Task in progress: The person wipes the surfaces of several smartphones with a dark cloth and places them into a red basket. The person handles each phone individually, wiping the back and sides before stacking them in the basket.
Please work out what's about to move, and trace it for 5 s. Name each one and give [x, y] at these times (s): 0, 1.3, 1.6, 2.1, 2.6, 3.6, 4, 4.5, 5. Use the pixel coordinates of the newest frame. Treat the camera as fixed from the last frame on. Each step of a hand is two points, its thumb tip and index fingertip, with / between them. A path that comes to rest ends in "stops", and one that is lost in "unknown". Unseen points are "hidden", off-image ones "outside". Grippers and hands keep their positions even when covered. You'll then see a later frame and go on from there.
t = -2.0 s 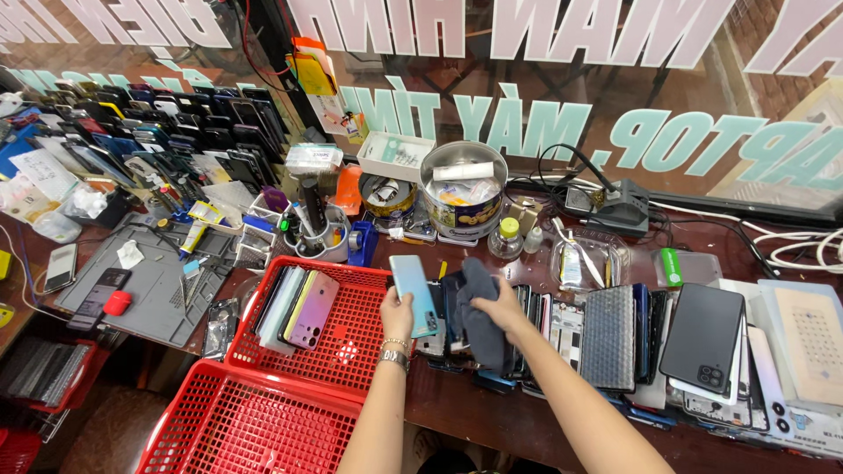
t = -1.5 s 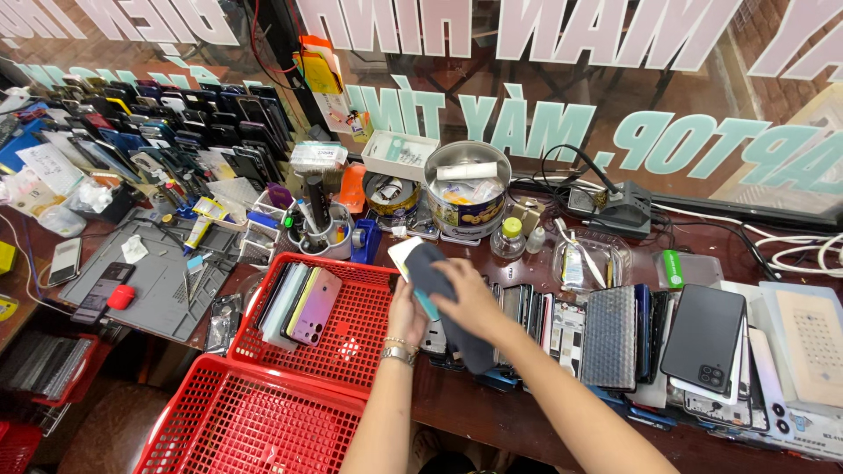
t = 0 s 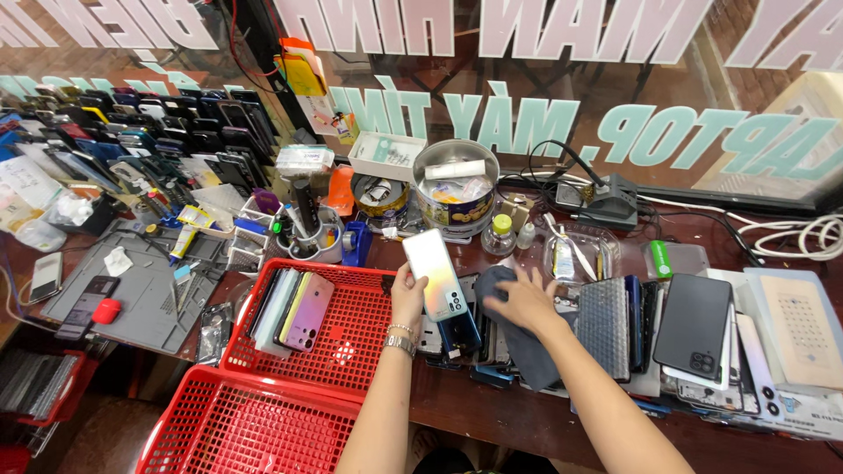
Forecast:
dark gray cloth: [516, 327] [520, 306] [520, 306] [520, 306] [524, 331] [527, 294] [496, 284] [521, 278] [536, 326]
iridescent light blue phone: [435, 274] [320, 312] stops
glossy dark blue phone: [460, 329] [460, 329] [460, 329] [460, 329] [462, 310] [473, 282] [472, 302] [464, 280] [435, 280]
left hand: [425, 278]/[419, 261] [303, 347]/[293, 347] [301, 344]/[276, 341] [368, 289]/[356, 279] [472, 315]/[439, 296] [456, 273]/[466, 260] [471, 279]/[479, 264] [461, 275]/[462, 271] [436, 270]/[464, 263]
right hand: [487, 302]/[497, 280] [333, 295]/[336, 276] [326, 302]/[332, 280] [388, 271]/[385, 267] [495, 321]/[505, 270] [517, 274]/[515, 240] [497, 272]/[491, 237] [520, 253]/[516, 245] [506, 308]/[512, 284]

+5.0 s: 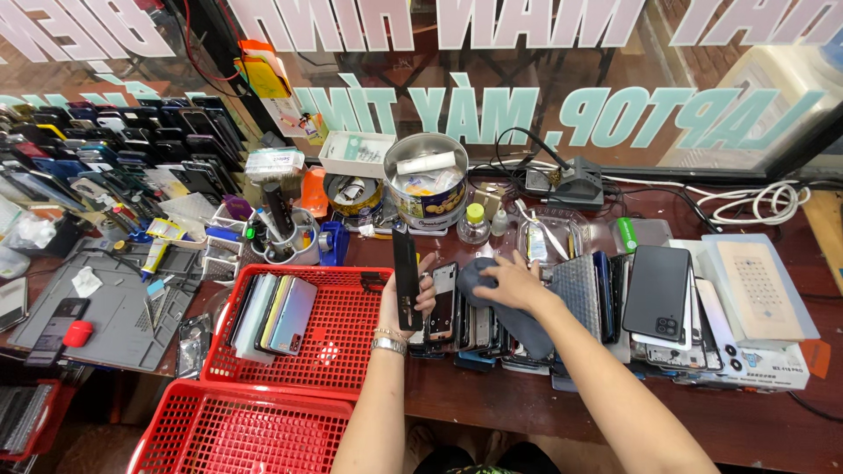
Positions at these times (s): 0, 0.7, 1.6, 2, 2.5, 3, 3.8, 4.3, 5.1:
dark gray cloth: [508, 312] [523, 298] [523, 298] [523, 298] [523, 298] [523, 298] [506, 311] [512, 310] [494, 264]
glossy dark blue phone: [406, 276] [404, 272] [301, 320] stops
black and silver phone frame: [443, 302] [443, 302] [443, 302] [443, 302] [443, 302] [443, 302] [443, 302] [448, 294] [469, 278]
left hand: [405, 267]/[432, 257] [373, 295]/[377, 285] [287, 351]/[284, 345] [286, 350]/[266, 348] [328, 301]/[314, 294] [436, 310]/[428, 300] [436, 321]/[430, 299] [460, 303]/[448, 292] [451, 266]/[455, 257]
right hand: [477, 298]/[482, 274] [431, 244]/[424, 237] [316, 326]/[320, 308] [308, 328]/[316, 307] [333, 297]/[332, 291] [454, 271]/[457, 253] [490, 313]/[485, 266] [503, 301]/[488, 268] [490, 262]/[476, 221]

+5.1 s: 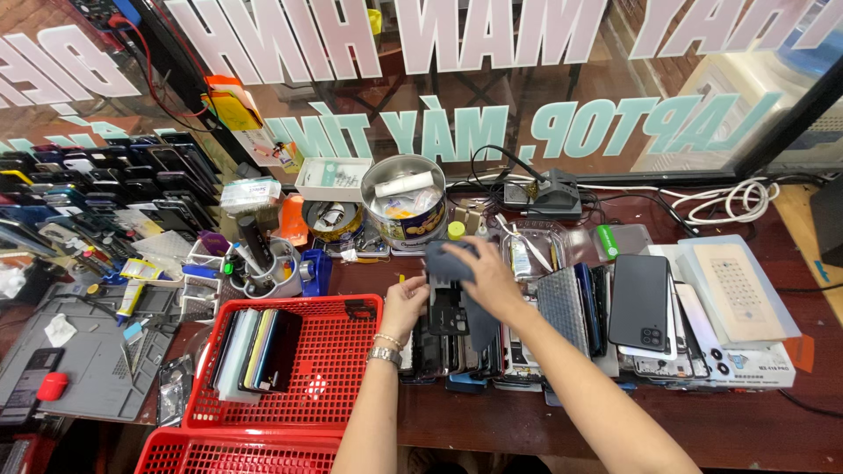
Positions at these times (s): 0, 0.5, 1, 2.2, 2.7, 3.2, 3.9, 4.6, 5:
dark gray cloth: [468, 286] [504, 280] [447, 301] [445, 267] [455, 273] [482, 313] [507, 310] stops
black and silver phone frame: [447, 300] [424, 284] [386, 294] [418, 301] [416, 286] [410, 281] [404, 278] [293, 322] [277, 356]
left hand: [427, 290]/[431, 279] [409, 285]/[407, 277] [389, 294]/[396, 287] [418, 297]/[416, 286] [408, 301]/[416, 274] [410, 287]/[412, 277] [395, 296]/[398, 278] [269, 343]/[264, 337] [263, 390]/[252, 391]
right hand: [464, 284]/[447, 245] [486, 261]/[486, 230] [441, 312]/[416, 281] [450, 283]/[426, 250] [461, 273]/[439, 241] [460, 320]/[458, 283] [407, 253]/[412, 245] [314, 284]/[318, 275] [284, 319]/[295, 309]

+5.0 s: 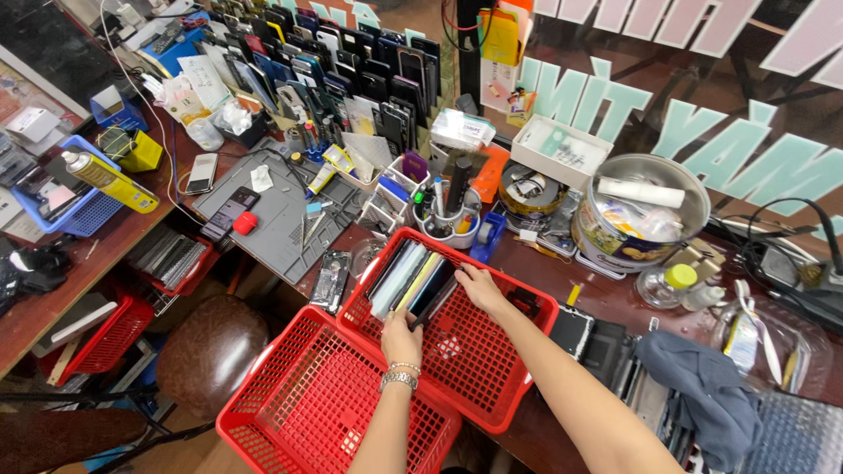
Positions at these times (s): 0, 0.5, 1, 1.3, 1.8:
dark gray cloth: [698, 395] [698, 395] [698, 395] [698, 395] [669, 363]
left hand: [420, 328]/[412, 324] [419, 326]/[405, 308] [556, 309]/[550, 303] [629, 352]/[626, 345] [619, 365]/[609, 351]
right hand: [458, 271]/[465, 264] [455, 274]/[459, 272] [571, 292]/[570, 282] [673, 348]/[690, 328] [714, 406]/[717, 360]

